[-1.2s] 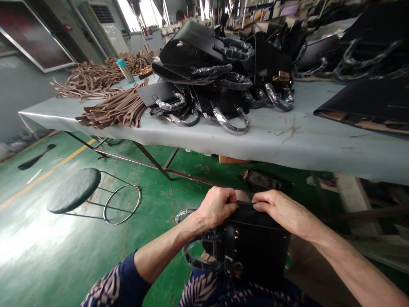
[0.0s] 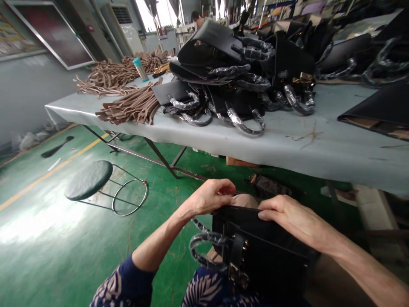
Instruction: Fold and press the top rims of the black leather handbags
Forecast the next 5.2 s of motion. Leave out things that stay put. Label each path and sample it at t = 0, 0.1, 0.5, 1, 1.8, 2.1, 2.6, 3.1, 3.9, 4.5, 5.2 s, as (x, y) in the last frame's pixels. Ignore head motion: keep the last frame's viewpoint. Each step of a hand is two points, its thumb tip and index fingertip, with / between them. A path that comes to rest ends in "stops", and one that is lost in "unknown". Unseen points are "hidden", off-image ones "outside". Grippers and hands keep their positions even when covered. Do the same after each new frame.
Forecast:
black leather handbag: (259, 254) (263, 253) (268, 258) stops
left hand: (237, 204)/(238, 199) (226, 199)/(231, 200) (229, 210)/(237, 207) (233, 211)/(239, 213) (236, 212)/(240, 216) (237, 211)/(238, 213) (241, 212)/(241, 212) (243, 219)/(241, 205) (229, 218)/(244, 213) (244, 216)/(243, 219) (250, 218)/(246, 224)
right hand: (260, 212)/(269, 225) (264, 214)/(276, 227) (268, 218)/(284, 231) (267, 216)/(280, 230) (268, 215)/(281, 228) (267, 213)/(282, 227) (252, 210)/(249, 216) (249, 211)/(255, 224) (248, 211)/(252, 223) (249, 213)/(256, 227) (285, 223)/(295, 237)

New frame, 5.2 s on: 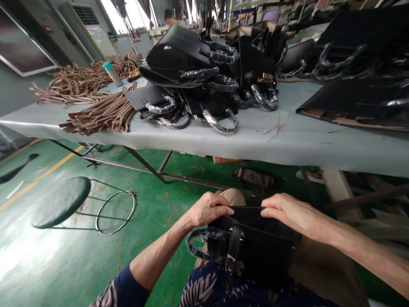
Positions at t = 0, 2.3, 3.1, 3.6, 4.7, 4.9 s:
black leather handbag: (251, 246) (223, 230) (227, 234) (245, 236) (246, 241) (246, 242)
left hand: (233, 212)/(230, 219) (202, 203)/(212, 197) (214, 207)/(222, 189) (192, 212)/(208, 192) (216, 209)/(226, 204) (223, 214)/(228, 207)
right hand: (262, 210)/(272, 221) (257, 263)/(246, 250) (246, 215)/(242, 209) unknown

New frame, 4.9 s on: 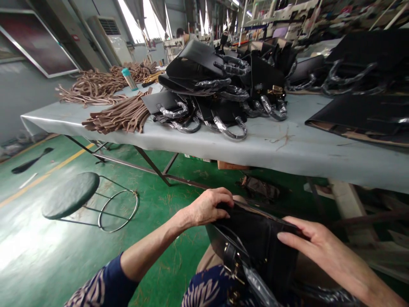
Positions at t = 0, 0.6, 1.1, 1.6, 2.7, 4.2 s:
left hand: (230, 217)/(235, 211) (234, 206)/(230, 210) (236, 208)/(232, 211) (236, 205)/(233, 210) (240, 208)/(237, 213) (245, 210)/(243, 214)
right hand: (280, 235)/(279, 238) (280, 227)/(271, 219) (282, 222)/(274, 218) (278, 219)/(276, 224) (284, 226)/(279, 233) (270, 218)/(268, 223)

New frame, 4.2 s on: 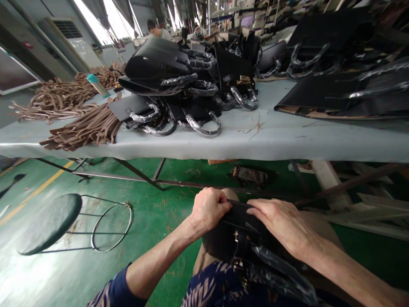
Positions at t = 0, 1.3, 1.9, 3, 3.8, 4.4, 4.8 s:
left hand: (228, 205)/(227, 209) (229, 225)/(220, 209) (203, 213)/(216, 195) (217, 206)/(222, 202) (219, 202)/(219, 205) stops
right hand: (251, 209)/(250, 213) (236, 203)/(237, 207) (245, 204)/(240, 197) (241, 200)/(246, 204) (239, 203)/(236, 199) (231, 198)/(237, 204) (231, 198)/(234, 200)

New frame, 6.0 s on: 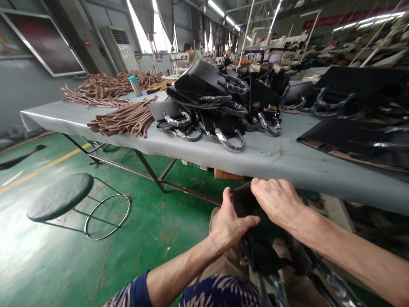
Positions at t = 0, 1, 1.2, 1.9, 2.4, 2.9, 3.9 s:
black leather handbag: (267, 230) (265, 264) (265, 262) (261, 261) stops
left hand: (258, 223)/(231, 186) (227, 221)/(233, 215) (230, 219)/(235, 211) (224, 213)/(233, 212) (224, 213)/(231, 213) (228, 219)/(231, 212) (229, 210)/(229, 212)
right hand: (260, 193)/(255, 192) (253, 222)/(258, 223) (255, 218)/(259, 218) (255, 217)/(246, 211) (253, 215)/(247, 217) (254, 215)/(252, 225) (255, 211)/(248, 211)

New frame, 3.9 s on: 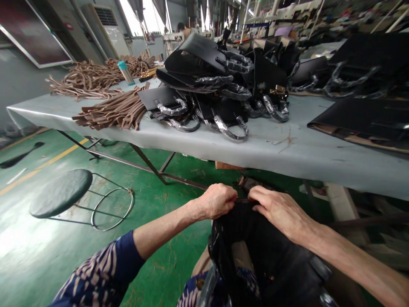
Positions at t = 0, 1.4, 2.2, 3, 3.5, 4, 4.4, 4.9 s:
left hand: (231, 204)/(231, 206) (234, 204)/(236, 204) (242, 215)/(246, 205) (246, 207)/(239, 208) (245, 204)/(238, 204) (244, 203)/(236, 204) (245, 203)/(238, 204) (232, 213)/(233, 205)
right hand: (259, 205)/(252, 205) (258, 202)/(251, 207) (256, 202)/(253, 208) (259, 207)/(252, 212) (261, 211)/(257, 206) (253, 201)/(257, 209) (253, 202)/(257, 209) (248, 200)/(250, 204)

